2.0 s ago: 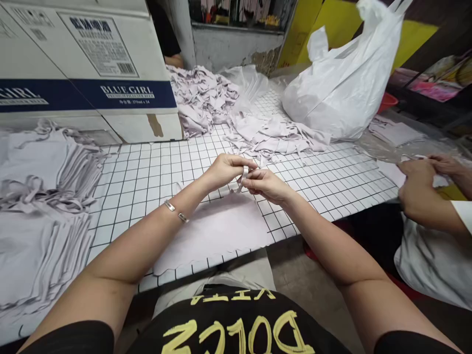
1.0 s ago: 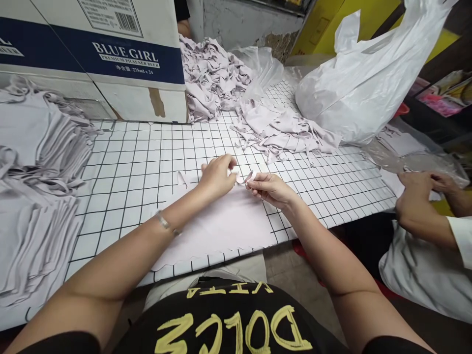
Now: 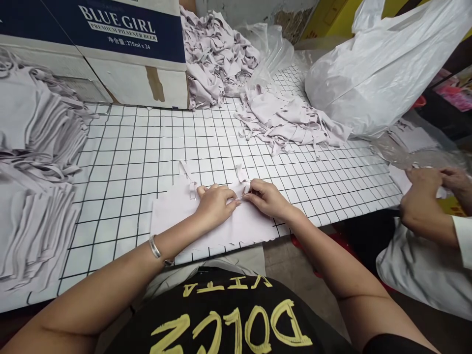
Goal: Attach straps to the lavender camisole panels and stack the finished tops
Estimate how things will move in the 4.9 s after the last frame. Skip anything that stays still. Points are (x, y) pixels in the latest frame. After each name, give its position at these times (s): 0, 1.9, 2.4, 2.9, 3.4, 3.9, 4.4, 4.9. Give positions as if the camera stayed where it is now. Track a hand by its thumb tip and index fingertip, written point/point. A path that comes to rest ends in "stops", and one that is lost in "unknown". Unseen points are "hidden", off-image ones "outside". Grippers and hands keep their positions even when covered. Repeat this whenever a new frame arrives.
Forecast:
lavender camisole top: hidden hidden hidden (286, 118) (279, 133) (252, 180) (239, 184) (217, 179)
right hand: (246, 195)/(254, 199) outside (5, 266)/outside (284, 110)/(283, 99) (264, 160)/(260, 160) (263, 169)/(268, 166) (255, 154)/(256, 154) (268, 172)/(264, 160)

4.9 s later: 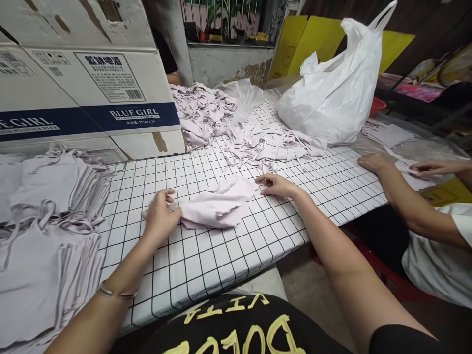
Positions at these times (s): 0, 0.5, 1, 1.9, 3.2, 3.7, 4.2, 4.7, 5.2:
lavender camisole top: (218, 206) (220, 201) (233, 199) (224, 216) (209, 223) (203, 237) (208, 236) (202, 239) (205, 240)
left hand: (186, 204)/(182, 194) (236, 196)/(229, 188) (228, 207)/(224, 209) (244, 228)/(234, 214) (153, 265)/(163, 260) (155, 222)/(153, 226) (185, 186)/(178, 185) (178, 173)/(185, 167) (184, 210)/(182, 213)
right hand: (261, 192)/(256, 182) (253, 176)/(253, 175) (270, 183)/(274, 182) (265, 216)/(264, 215) (261, 226)/(260, 223) (232, 234)/(228, 220) (200, 261)/(189, 236) (200, 196)/(194, 192) (189, 202)/(194, 203)

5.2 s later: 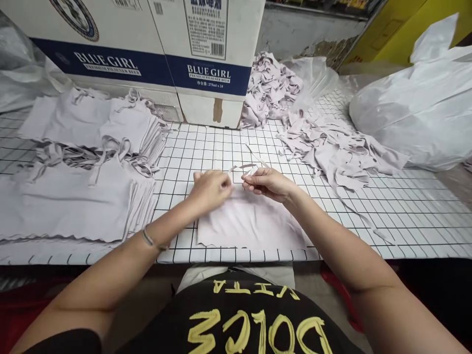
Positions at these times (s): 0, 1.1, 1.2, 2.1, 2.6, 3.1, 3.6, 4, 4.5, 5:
left hand: (234, 186)/(230, 187) (227, 209)/(221, 213) (227, 209)/(220, 214) (226, 210)/(221, 213) (225, 210)/(221, 214) (224, 210)/(221, 215) (225, 211)/(222, 215) (224, 211)/(221, 215) (225, 211)/(222, 215) (226, 212)/(219, 210)
right hand: (245, 180)/(246, 182) (231, 206)/(235, 206) (231, 206)/(236, 207) (231, 207)/(235, 207) (230, 208)/(236, 209) (229, 210)/(235, 210) (231, 209)/(237, 210) (229, 209)/(235, 210) (231, 210)/(238, 211) (220, 205)/(230, 205)

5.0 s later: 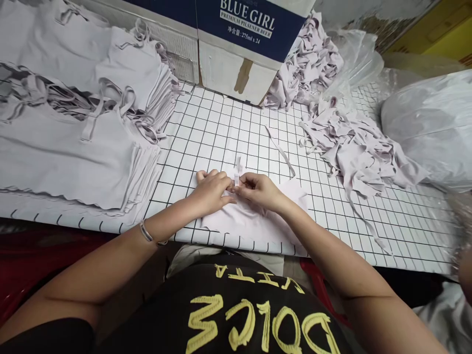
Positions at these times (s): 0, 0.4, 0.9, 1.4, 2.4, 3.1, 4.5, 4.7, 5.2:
lavender camisole top: (253, 211) (253, 209) (258, 205) (262, 208) (275, 211) (307, 231) (264, 208) stops
left hand: (235, 197)/(228, 193) (216, 248)/(228, 214) (316, 250)/(314, 232) (313, 166)/(302, 157) (331, 134)/(338, 127) (367, 195)/(450, 172) (293, 208)/(285, 209) stops
right hand: (233, 189)/(243, 191) (261, 194)/(263, 180) (297, 159)/(306, 159) (300, 226)/(303, 210) (297, 243)/(296, 224) (377, 209)/(356, 191) (298, 206)/(303, 210) stops

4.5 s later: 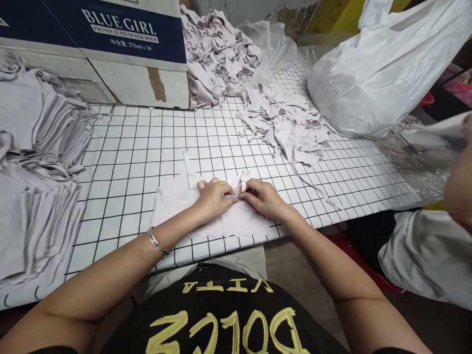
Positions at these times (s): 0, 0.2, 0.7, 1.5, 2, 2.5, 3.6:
lavender camisole top: (212, 208) (211, 209) (212, 209) (211, 210) (207, 212) (148, 249) hidden
left hand: (239, 199)/(233, 202) (238, 200)/(233, 203) (238, 200)/(233, 203) (235, 201)/(232, 205) (170, 212)/(155, 212) outside outside
right hand: (242, 195)/(248, 197) (242, 195)/(248, 199) (243, 196)/(248, 199) (240, 199)/(245, 203) (259, 210)/(269, 213) (252, 186)/(252, 178) unknown

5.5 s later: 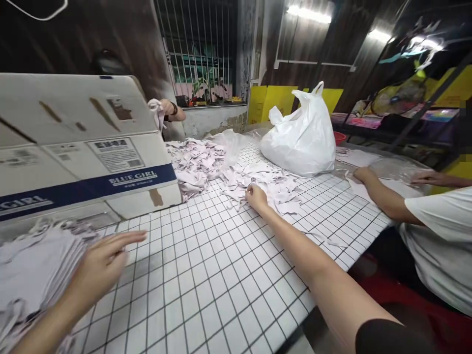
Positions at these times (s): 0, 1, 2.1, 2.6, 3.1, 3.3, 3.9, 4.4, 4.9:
lavender camisole top: (257, 194) (237, 220) (230, 277) (237, 265) (205, 255) (194, 228) (186, 188) (231, 322) (231, 320)
left hand: (153, 237)/(164, 230) (208, 238)/(200, 232) (211, 251)/(203, 257) (233, 242)/(222, 242) (197, 218)/(193, 219) (174, 189)/(170, 187) (111, 197)/(104, 199) outside (198, 251)/(192, 255)
right hand: (244, 195)/(243, 193) (268, 182)/(268, 183) (231, 243)/(235, 235) (230, 220)/(238, 216) (204, 234)/(214, 218) (202, 212)/(208, 207) (240, 178)/(242, 171) (295, 320)/(282, 301) outside/(239, 319)

